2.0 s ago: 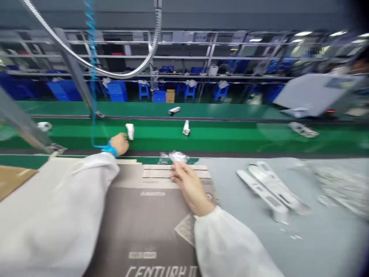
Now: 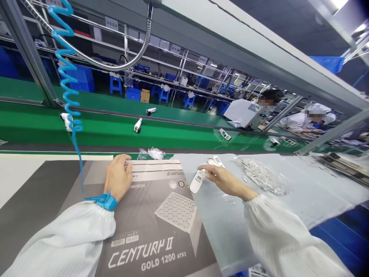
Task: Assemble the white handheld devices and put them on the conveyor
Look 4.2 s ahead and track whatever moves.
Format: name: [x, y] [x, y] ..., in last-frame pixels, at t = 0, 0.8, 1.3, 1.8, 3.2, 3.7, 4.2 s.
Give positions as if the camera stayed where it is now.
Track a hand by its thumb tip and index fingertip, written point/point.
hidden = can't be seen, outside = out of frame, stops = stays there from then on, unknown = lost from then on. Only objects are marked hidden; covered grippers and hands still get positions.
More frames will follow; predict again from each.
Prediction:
white handheld device with screen and green circuit board: [138, 125] [138, 125] [138, 125] [133, 131] [118, 156] stops
white plastic front cover: [198, 181] [197, 182] [198, 178] [202, 179] [202, 172] [200, 180] [195, 178]
left hand: [130, 163]/[131, 158] [130, 163]/[132, 159] [107, 136]/[107, 134] [128, 125]/[124, 123] [128, 162]/[130, 158] [141, 161]/[138, 154] [130, 147]/[138, 153]
right hand: [207, 174]/[200, 170] [201, 175]/[195, 173] [199, 181]/[198, 178] [204, 178]/[201, 176] [157, 153]/[157, 155] [199, 164]/[201, 166] [197, 161]/[200, 165]

